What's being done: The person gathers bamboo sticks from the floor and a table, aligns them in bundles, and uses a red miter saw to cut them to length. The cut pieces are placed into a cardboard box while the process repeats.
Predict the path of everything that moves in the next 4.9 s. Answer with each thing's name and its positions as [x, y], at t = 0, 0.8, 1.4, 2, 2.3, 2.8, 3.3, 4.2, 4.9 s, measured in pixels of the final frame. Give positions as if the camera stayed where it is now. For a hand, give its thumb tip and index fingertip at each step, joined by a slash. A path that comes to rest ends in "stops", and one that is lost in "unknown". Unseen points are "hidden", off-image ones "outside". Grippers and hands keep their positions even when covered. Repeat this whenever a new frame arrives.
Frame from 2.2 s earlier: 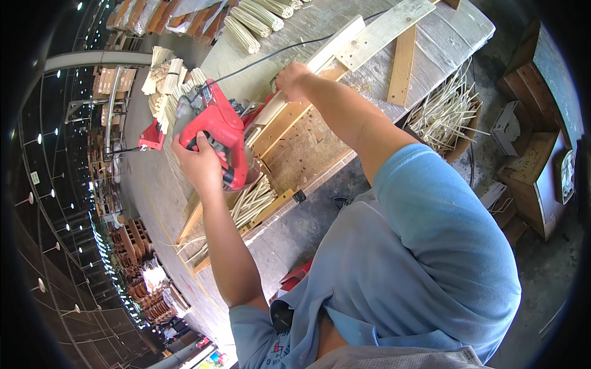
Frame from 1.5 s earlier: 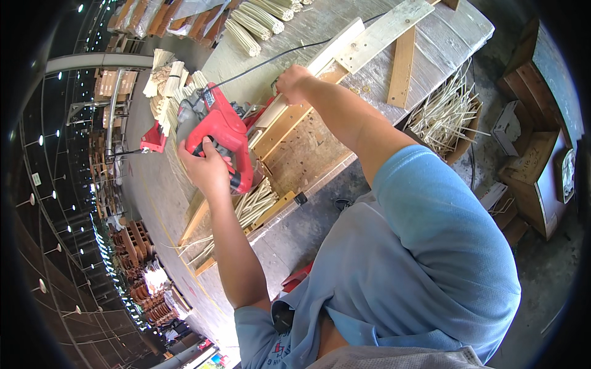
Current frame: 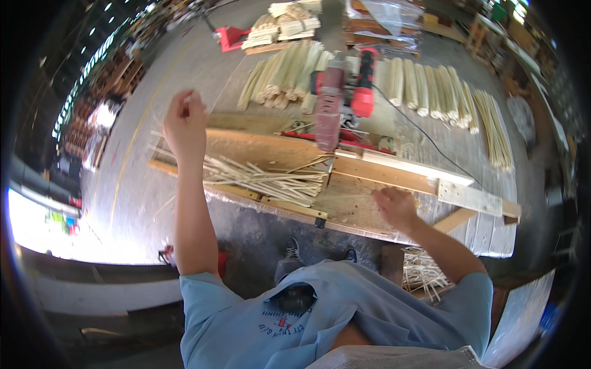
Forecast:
single thin bamboo stick: hidden [252, 85] [257, 83] [233, 85] stops
bundle of cut bamboo sticks: hidden hidden [222, 132] [222, 132] [222, 132] [222, 132] [240, 140] [191, 88] [173, 88]
left hand: [196, 94]/[197, 96] [168, 253]/[170, 252] [156, 228]/[158, 229] [146, 175]/[148, 177] [142, 162]/[145, 164] [151, 147]/[152, 150] [166, 149]/[167, 144] [172, 114]/[174, 113] [165, 76]/[170, 76]
right hand: [379, 203]/[374, 194] [245, 108]/[249, 103] [242, 94]/[251, 92] [191, 118]/[198, 115] [185, 110]/[192, 108] [215, 114]/[220, 115] [235, 147]/[242, 146] [186, 92]/[192, 89] [161, 87]/[164, 84]

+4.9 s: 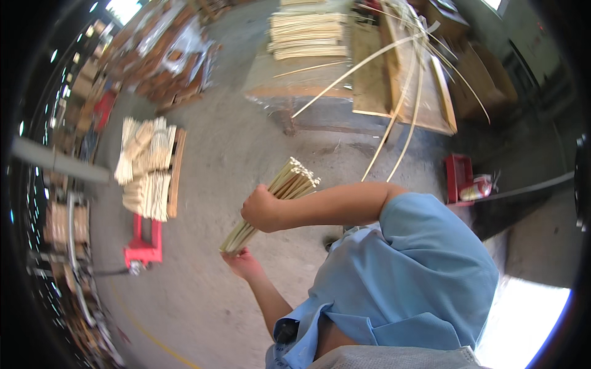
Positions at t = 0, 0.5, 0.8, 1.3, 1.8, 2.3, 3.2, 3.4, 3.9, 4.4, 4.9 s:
bundle of cut bamboo sticks: [268, 205] [276, 128] [289, 69] [311, 67] [312, 60] stops
left hand: [219, 250]/[221, 241] [219, 169]/[225, 164] [229, 121]/[229, 123] [261, 128]/[264, 130] [345, 71]/[349, 69] [445, 182]/[445, 177] [474, 82]/[472, 80] [490, 99]/[486, 96] [492, 116]/[480, 115] [490, 110]/[480, 111] [462, 96]/[460, 100]
right hand: [265, 221]/[259, 216] [266, 133]/[267, 129] [288, 73]/[278, 65] [320, 76]/[314, 60] [401, 47]/[403, 40] [443, 249]/[443, 251] [487, 167]/[486, 172] [480, 144]/[478, 147] [482, 134]/[481, 135] [482, 114]/[481, 114] [486, 111]/[487, 114]

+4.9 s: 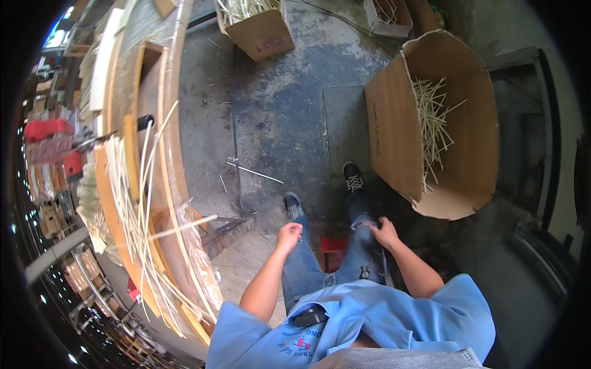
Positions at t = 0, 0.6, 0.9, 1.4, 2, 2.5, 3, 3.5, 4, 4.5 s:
single short bamboo stick: [256, 173] [252, 171] [255, 157] [343, 220] [157, 97] [123, 224] hidden hidden hidden hidden
bunch of long bamboo sticks: [148, 240] [148, 240] [148, 240] [148, 240] [148, 240] [194, 225] [198, 222] stops
bunch of uneven bamboo offcuts: [122, 189] [122, 189] [122, 189] [122, 189] [122, 189] [122, 189] [131, 202] [139, 201] stops
left hand: [302, 224]/[302, 225] [270, 175]/[270, 181] [276, 168]/[273, 171] [312, 229]/[313, 227] [173, 241]/[185, 220] [146, 226]/[154, 203] [149, 212]/[149, 204] [152, 216]/[150, 209] [149, 216]/[148, 209] [146, 221]/[143, 214]
right hand: [369, 228]/[380, 218] [363, 256]/[383, 239] [359, 250]/[380, 232] [344, 223]/[336, 202] [204, 88]/[214, 80] [139, 200]/[142, 193] [133, 169]/[111, 180] [142, 155]/[120, 177] [132, 159]/[119, 170] [126, 165]/[121, 175]

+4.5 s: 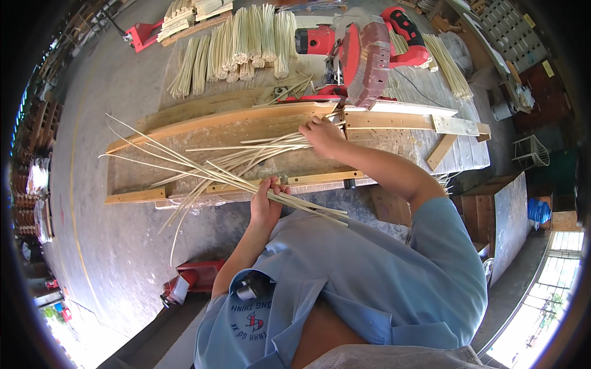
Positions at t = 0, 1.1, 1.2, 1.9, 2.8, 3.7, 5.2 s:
bunch of long bamboo sticks: [238, 182] [226, 202] [225, 204] [274, 106] [512, 157] [468, 195] [444, 165]
bunch of uneven bamboo offcuts: [275, 148] [260, 136] [261, 136] [404, 156] [492, 194] [460, 208] [458, 185]
left hand: [267, 178]/[274, 178] [224, 191]/[235, 185] [220, 194]/[232, 187] [380, 219]/[379, 167] [508, 207]/[513, 188] [479, 211]/[478, 209] [460, 189]/[458, 189]
right hand: [314, 142]/[304, 131] [326, 154]/[318, 138] [329, 154]/[322, 139] [410, 238]/[425, 225] [444, 238]/[452, 229] [434, 213]/[438, 212] [441, 205]/[436, 205]

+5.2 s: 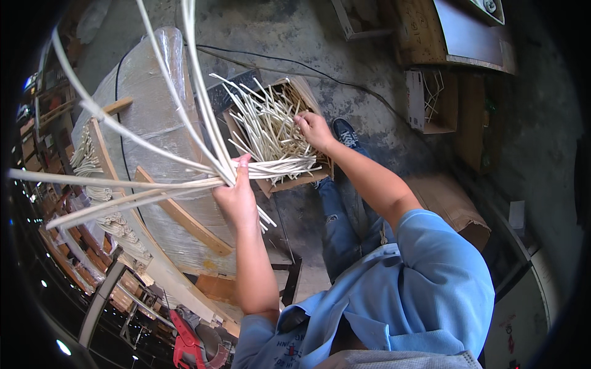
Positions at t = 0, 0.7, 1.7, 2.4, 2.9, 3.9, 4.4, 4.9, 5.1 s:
bunch of long bamboo sticks: [212, 157] [179, 205] [233, 366] [288, 368] [272, 361] [282, 351] [274, 334] [270, 328] [267, 329]
bunch of uneven bamboo offcuts: [235, 175] [202, 230] [254, 363] [293, 353] [266, 346] [238, 324] [242, 337] stops
single bamboo offcut: [298, 125] [333, 116] hidden hidden hidden hidden hidden hidden hidden
left hand: [242, 161]/[243, 160] [213, 209]/[212, 208] [246, 362]/[243, 357] [285, 366]/[285, 363] [267, 356]/[265, 352] [273, 349]/[274, 349] [266, 334]/[267, 331] [263, 328]/[264, 325] [259, 327]/[260, 323]
right hand: [294, 117]/[295, 119] [374, 57]/[351, 65] [220, 236]/[202, 188] [316, 321]/[304, 314] [261, 325]/[251, 323] [234, 311]/[226, 305] [243, 330]/[236, 322] stops

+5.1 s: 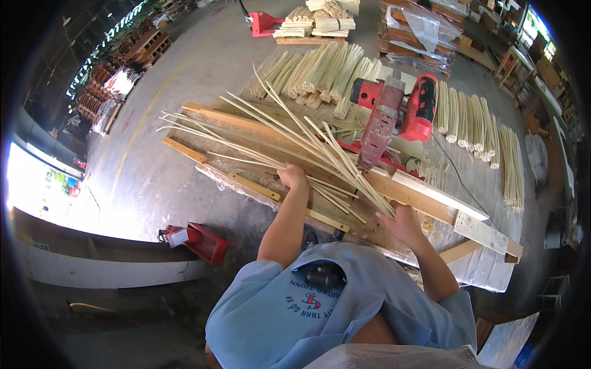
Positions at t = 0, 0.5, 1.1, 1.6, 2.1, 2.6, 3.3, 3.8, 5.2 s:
bunch of long bamboo sticks: [268, 164] [283, 165] [303, 164] stops
bunch of uneven bamboo offcuts: [332, 161] [343, 170] [331, 194] [347, 188] [356, 192] [379, 189] [376, 180] [373, 178] [370, 178]
left hand: [286, 163]/[287, 164] [299, 168]/[307, 176] [345, 219]/[368, 177] [393, 231]/[401, 216] [343, 180]/[347, 177] [373, 178]/[375, 176] [361, 190]/[356, 185] [390, 193]/[396, 176] [389, 202]/[394, 181]
right hand: [379, 216]/[388, 210] [386, 215]/[395, 210] [354, 231]/[355, 220] [361, 225]/[363, 212] [392, 212]/[405, 201] [413, 210]/[422, 196] [422, 208]/[422, 195] stops

